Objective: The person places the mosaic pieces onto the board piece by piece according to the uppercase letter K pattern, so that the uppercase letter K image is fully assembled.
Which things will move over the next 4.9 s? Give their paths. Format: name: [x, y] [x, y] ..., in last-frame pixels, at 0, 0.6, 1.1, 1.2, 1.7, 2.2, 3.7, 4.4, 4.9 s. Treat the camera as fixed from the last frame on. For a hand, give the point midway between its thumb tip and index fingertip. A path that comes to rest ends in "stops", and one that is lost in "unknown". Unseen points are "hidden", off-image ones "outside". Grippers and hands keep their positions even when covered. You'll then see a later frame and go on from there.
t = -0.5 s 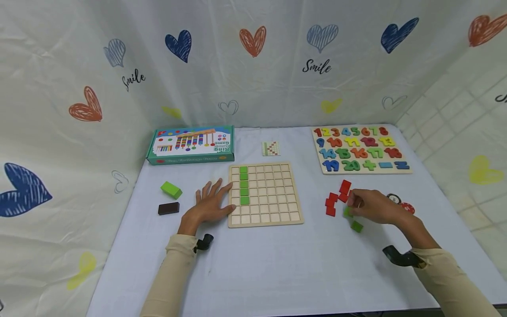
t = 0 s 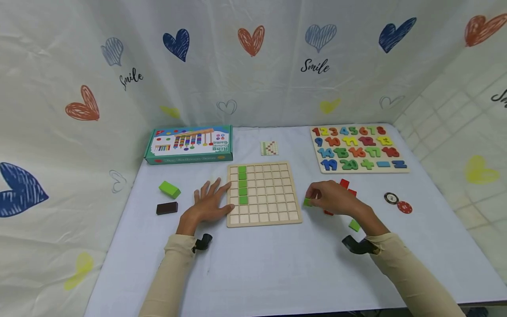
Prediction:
green square mosaic tile: [307, 203] [247, 206] [243, 209] stops
green square mosaic tile: [355, 225] [355, 225] [355, 225] [355, 225] [355, 225] [355, 225] [352, 224] [350, 224] [322, 207]
right hand: [314, 203] [257, 205] [251, 208] [251, 210] [251, 208] [266, 202] [361, 226] [358, 224] [329, 209]

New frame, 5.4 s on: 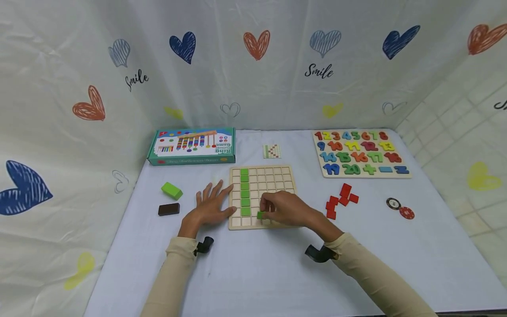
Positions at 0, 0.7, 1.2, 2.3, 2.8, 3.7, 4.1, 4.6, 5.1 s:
green square mosaic tile: [261, 215] [245, 220] stops
right hand: [270, 216] [253, 221] [254, 219] [251, 222] [255, 219] [350, 191] [354, 192] [353, 191] [350, 184]

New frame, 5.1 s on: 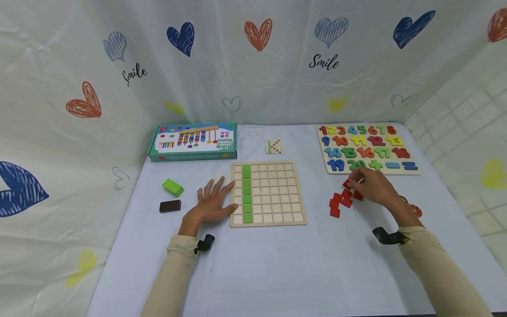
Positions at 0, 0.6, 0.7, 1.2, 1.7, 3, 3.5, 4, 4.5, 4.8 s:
red square mosaic tile: [348, 183] [293, 167] [287, 166] [280, 166] stops
red square mosaic tile: [358, 195] [358, 195] [358, 195] [358, 195] [358, 195] [357, 194] [357, 196] [358, 194] [322, 181] [293, 176]
right hand: [355, 182] [299, 166] [294, 165] [286, 164] [288, 167] [361, 194] [364, 198] [366, 195] [330, 181] [301, 175]

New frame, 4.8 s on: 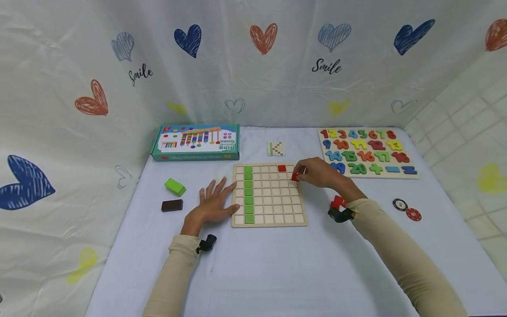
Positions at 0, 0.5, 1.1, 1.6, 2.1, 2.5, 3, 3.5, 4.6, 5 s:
red square mosaic tile: [295, 177] [274, 175] stops
red square mosaic tile: [347, 197] [347, 197] [347, 197] [347, 197] [347, 197] [349, 197] [349, 197] [350, 197] [310, 182] [277, 183]
right hand: [303, 177] [282, 175] [281, 173] [296, 170] [340, 192] [353, 201] [354, 201] [358, 200] [318, 182] [286, 181]

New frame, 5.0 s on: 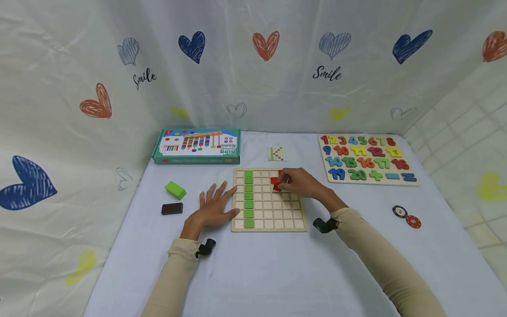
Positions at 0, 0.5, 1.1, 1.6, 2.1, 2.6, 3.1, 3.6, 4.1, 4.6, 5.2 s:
red square mosaic tile: [277, 188] [267, 188] stops
red square mosaic tile: [348, 211] [348, 211] [348, 211] [348, 211] [348, 211] [347, 210] [347, 208] [346, 208] [341, 198] [294, 192] [258, 196]
right hand: [286, 186] [274, 186] [275, 185] [296, 186] [340, 195] [354, 210] [354, 211] [354, 211] [346, 200] [301, 192] [265, 195]

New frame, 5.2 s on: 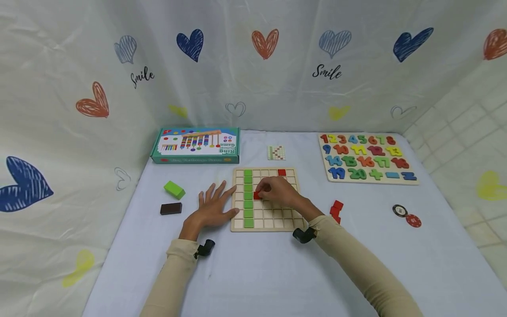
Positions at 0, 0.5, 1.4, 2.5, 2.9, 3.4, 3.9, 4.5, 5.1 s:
red square mosaic tile: [338, 205] [338, 205] [338, 205] [338, 205] [336, 205] [338, 205] [332, 197] [287, 197] [268, 204]
right hand: [264, 195] [263, 196] [281, 193] [344, 210] [342, 209] [344, 207] [339, 200] [295, 198] [275, 204]

